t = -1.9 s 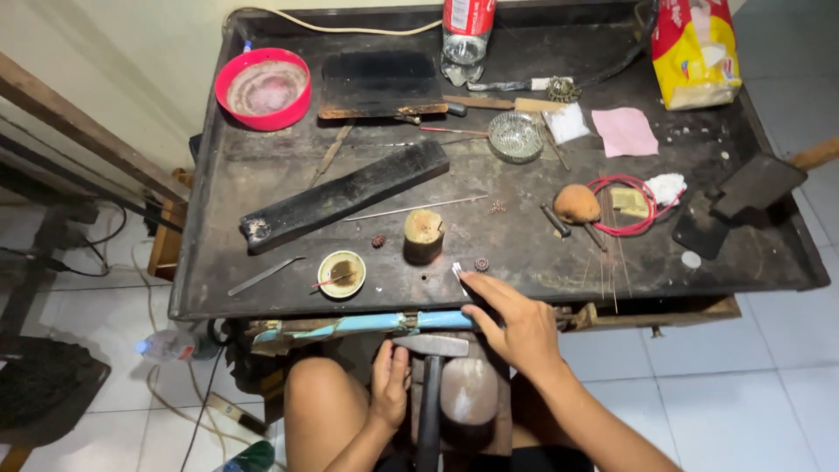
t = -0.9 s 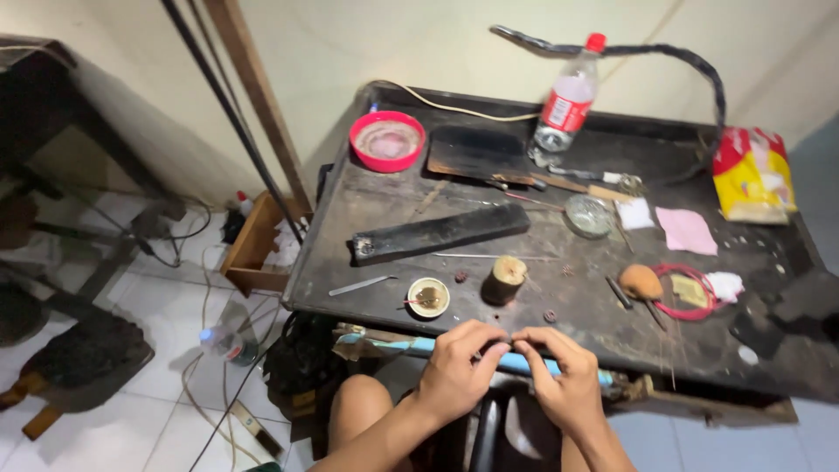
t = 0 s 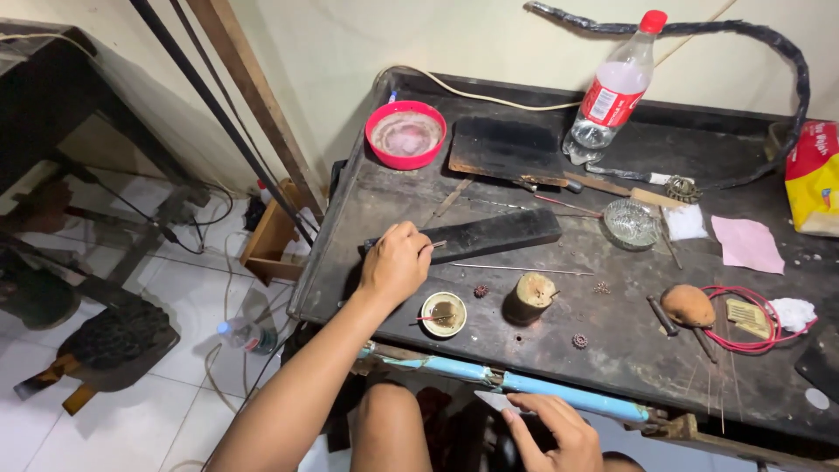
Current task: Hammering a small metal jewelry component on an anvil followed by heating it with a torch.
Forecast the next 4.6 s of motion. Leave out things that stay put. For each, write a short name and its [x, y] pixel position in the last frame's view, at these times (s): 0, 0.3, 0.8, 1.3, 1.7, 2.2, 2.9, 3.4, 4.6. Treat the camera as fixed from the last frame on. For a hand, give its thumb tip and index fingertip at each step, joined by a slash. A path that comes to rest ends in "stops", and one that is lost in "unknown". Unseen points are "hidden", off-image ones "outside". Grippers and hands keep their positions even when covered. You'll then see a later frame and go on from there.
left hand: [428, 247]/[426, 248] [422, 241]/[422, 245] [416, 239]/[420, 237] [412, 242]/[408, 243] [408, 238]/[401, 244] [409, 237]/[405, 245] [423, 249]/[417, 249] [417, 246]/[412, 250] [300, 236]/[298, 239]

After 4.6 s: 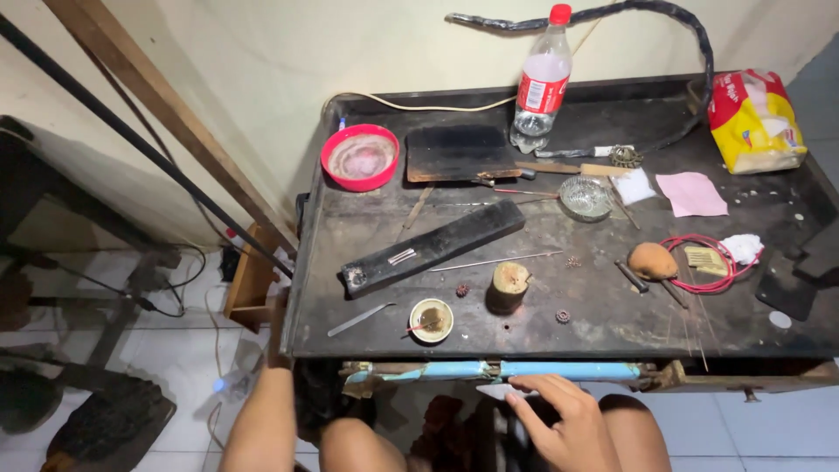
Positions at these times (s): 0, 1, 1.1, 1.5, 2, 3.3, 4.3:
long-necked gas torch: hidden [526, 375] [523, 364] [541, 357] [540, 365] [543, 374] [457, 392]
left hand: [283, 275]/[281, 278] [508, 414]/[511, 391] [510, 415]/[507, 411] [510, 396]/[490, 391] [504, 421]/[500, 372] [435, 392]/[409, 392] [417, 297]/[433, 330]
right hand: [514, 397]/[514, 387] [516, 458]/[510, 431] [520, 447]/[514, 423] [532, 438]/[536, 426] [523, 444]/[529, 432] [527, 429]/[531, 419] [453, 441]/[465, 377]

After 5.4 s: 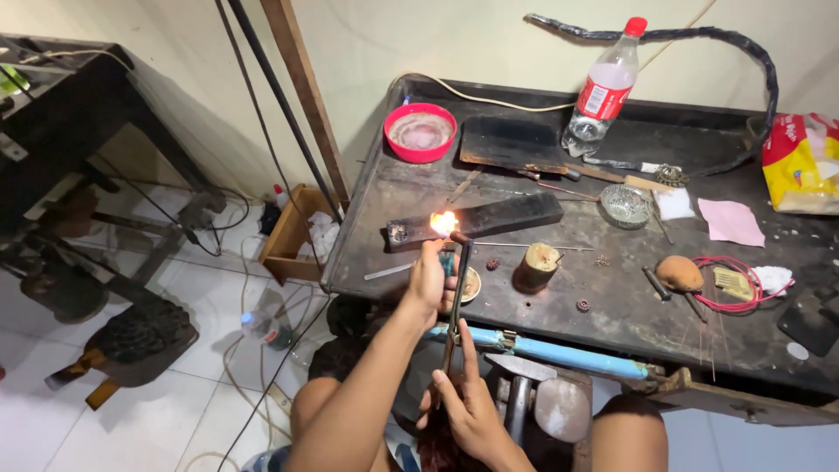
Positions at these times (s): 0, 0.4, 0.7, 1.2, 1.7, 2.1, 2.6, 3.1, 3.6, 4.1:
long-necked gas torch: [454, 328] [448, 322] [434, 314] [398, 303] [402, 299] [403, 307] [401, 303] [409, 305] stops
blue lighter: [447, 264] [389, 256] [349, 251] stops
left hand: [437, 241]/[450, 272] [386, 244]/[370, 253] [390, 297]/[383, 283] [394, 313]/[389, 294] [398, 310]/[397, 294] [397, 306]/[400, 304] [397, 306]/[398, 303] [404, 309]/[406, 303] stops
right hand: [437, 376]/[462, 321] [432, 366]/[460, 309] [419, 351]/[451, 295] [419, 355]/[414, 332] [421, 338]/[427, 360] [399, 407]/[432, 413] [403, 422]/[432, 417] [408, 409]/[431, 417] [413, 408]/[416, 390] [414, 402]/[408, 381]

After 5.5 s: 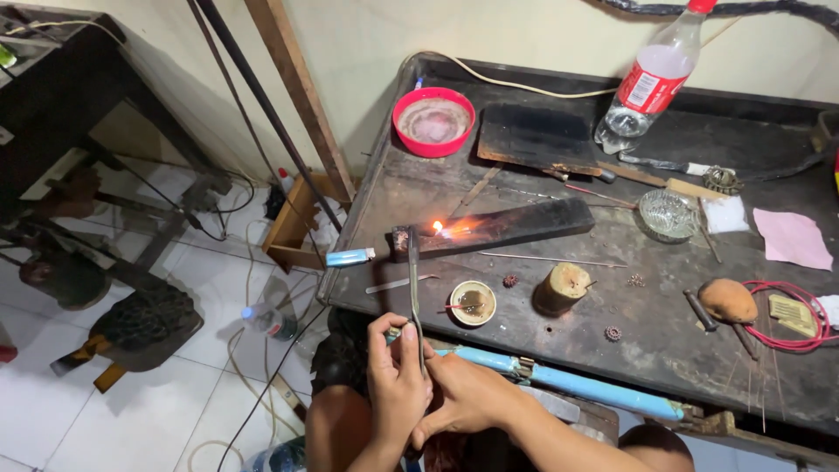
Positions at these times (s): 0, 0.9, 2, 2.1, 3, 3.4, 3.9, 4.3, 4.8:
right hand: [409, 445]/[418, 399] [409, 448]/[411, 386] [408, 447]/[410, 372] [408, 446]/[417, 378] [409, 446]/[424, 386] [410, 445]/[416, 372] [409, 446]/[424, 387] [409, 444]/[423, 388] [411, 445]/[421, 380]

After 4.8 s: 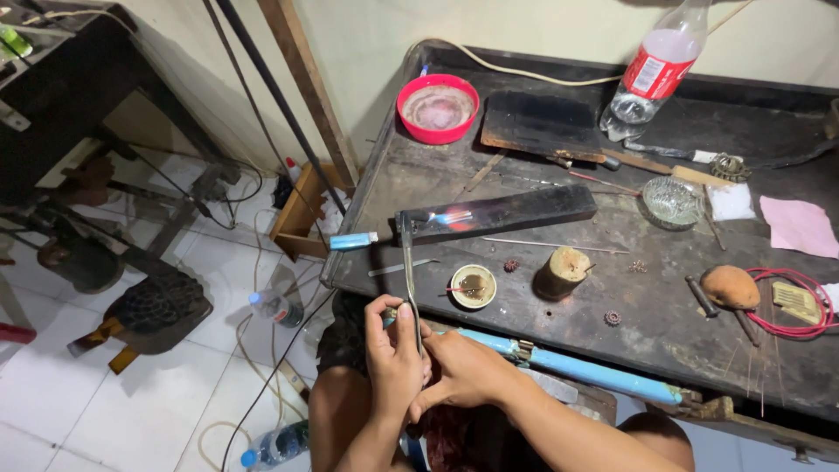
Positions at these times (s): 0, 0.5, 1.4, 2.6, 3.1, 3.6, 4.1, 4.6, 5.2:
right hand: [408, 423]/[419, 362] [408, 422]/[420, 362] [409, 421]/[406, 340] [409, 422]/[417, 359] [404, 418]/[405, 338] [404, 418]/[403, 330] [403, 417]/[407, 343] [398, 414]/[399, 334] [397, 414]/[405, 349]

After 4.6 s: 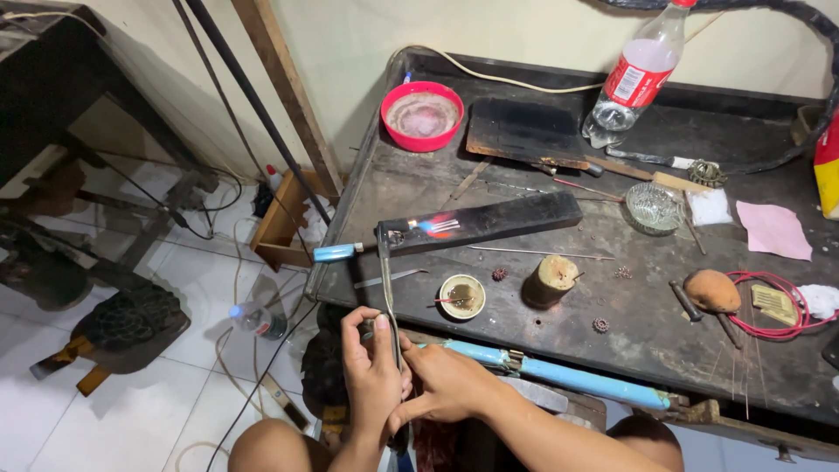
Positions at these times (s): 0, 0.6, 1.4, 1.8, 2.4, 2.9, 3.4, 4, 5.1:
right hand: [388, 432]/[387, 347] [387, 432]/[393, 362] [388, 433]/[394, 356] [388, 431]/[393, 356] [385, 428]/[390, 353] [383, 417]/[392, 361] [384, 419]/[390, 356] [384, 420]/[395, 362] [383, 418]/[394, 362]

